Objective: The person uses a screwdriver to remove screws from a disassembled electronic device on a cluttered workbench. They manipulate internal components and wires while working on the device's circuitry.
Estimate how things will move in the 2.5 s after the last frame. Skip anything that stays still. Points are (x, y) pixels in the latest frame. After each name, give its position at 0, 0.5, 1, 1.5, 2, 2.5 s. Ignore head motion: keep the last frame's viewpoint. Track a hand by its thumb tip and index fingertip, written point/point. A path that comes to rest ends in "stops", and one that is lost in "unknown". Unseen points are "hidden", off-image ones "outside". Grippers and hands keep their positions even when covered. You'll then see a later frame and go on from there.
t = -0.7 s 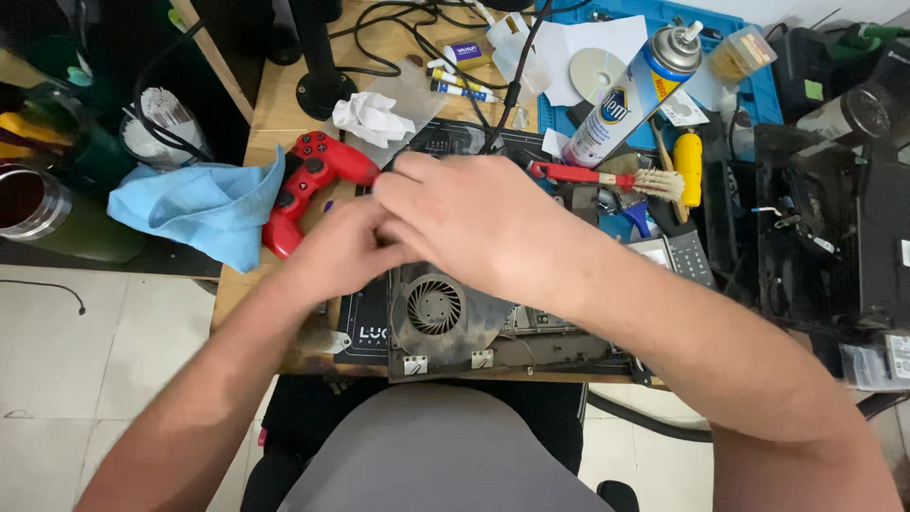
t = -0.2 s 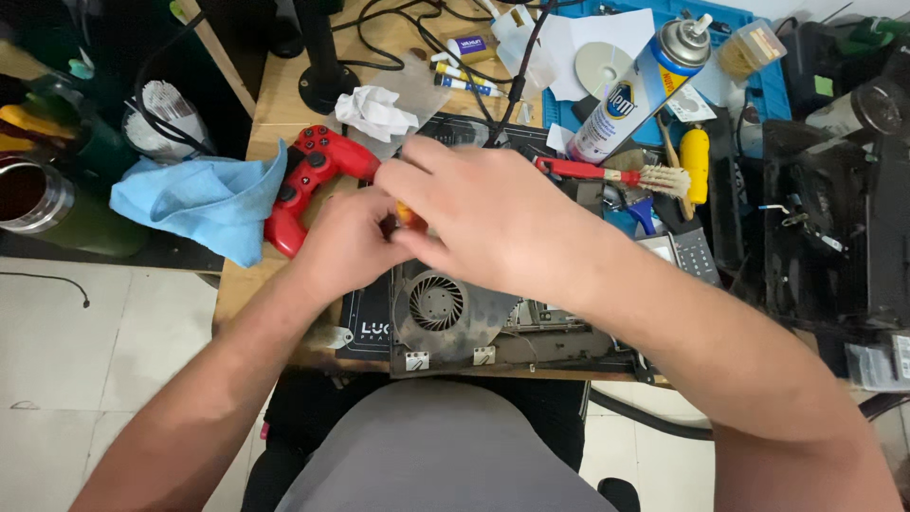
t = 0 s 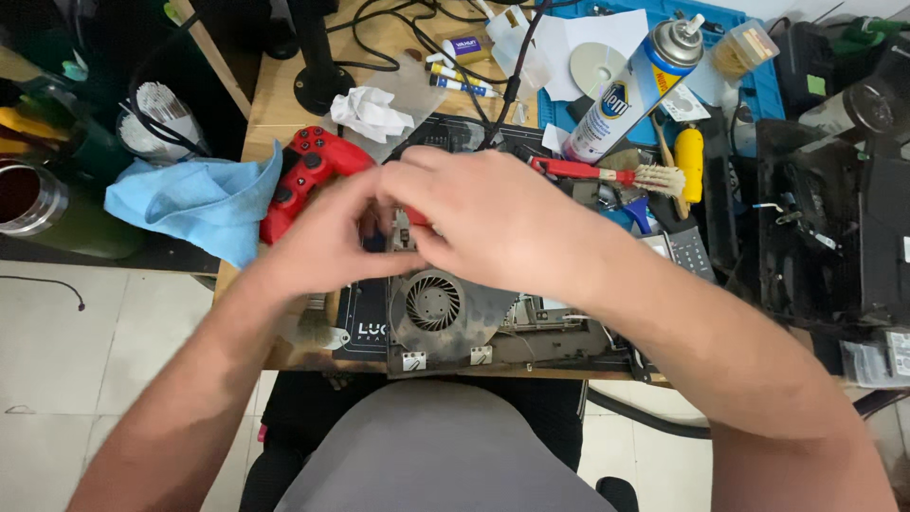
red and yellow screwdriver: (417, 216) (509, 150) (637, 112) (730, 201) (623, 349) (614, 346)
left hand: (420, 261)/(407, 211) (438, 206)/(436, 204) (485, 166)/(483, 170) (471, 199)/(465, 183) (450, 328)/(443, 287) (452, 360)/(449, 305)
right hand: (418, 226)/(398, 209) (500, 173)/(495, 129) (623, 125)/(638, 84) (729, 203)/(778, 156) (596, 344)/(582, 321) (576, 352)/(583, 323)

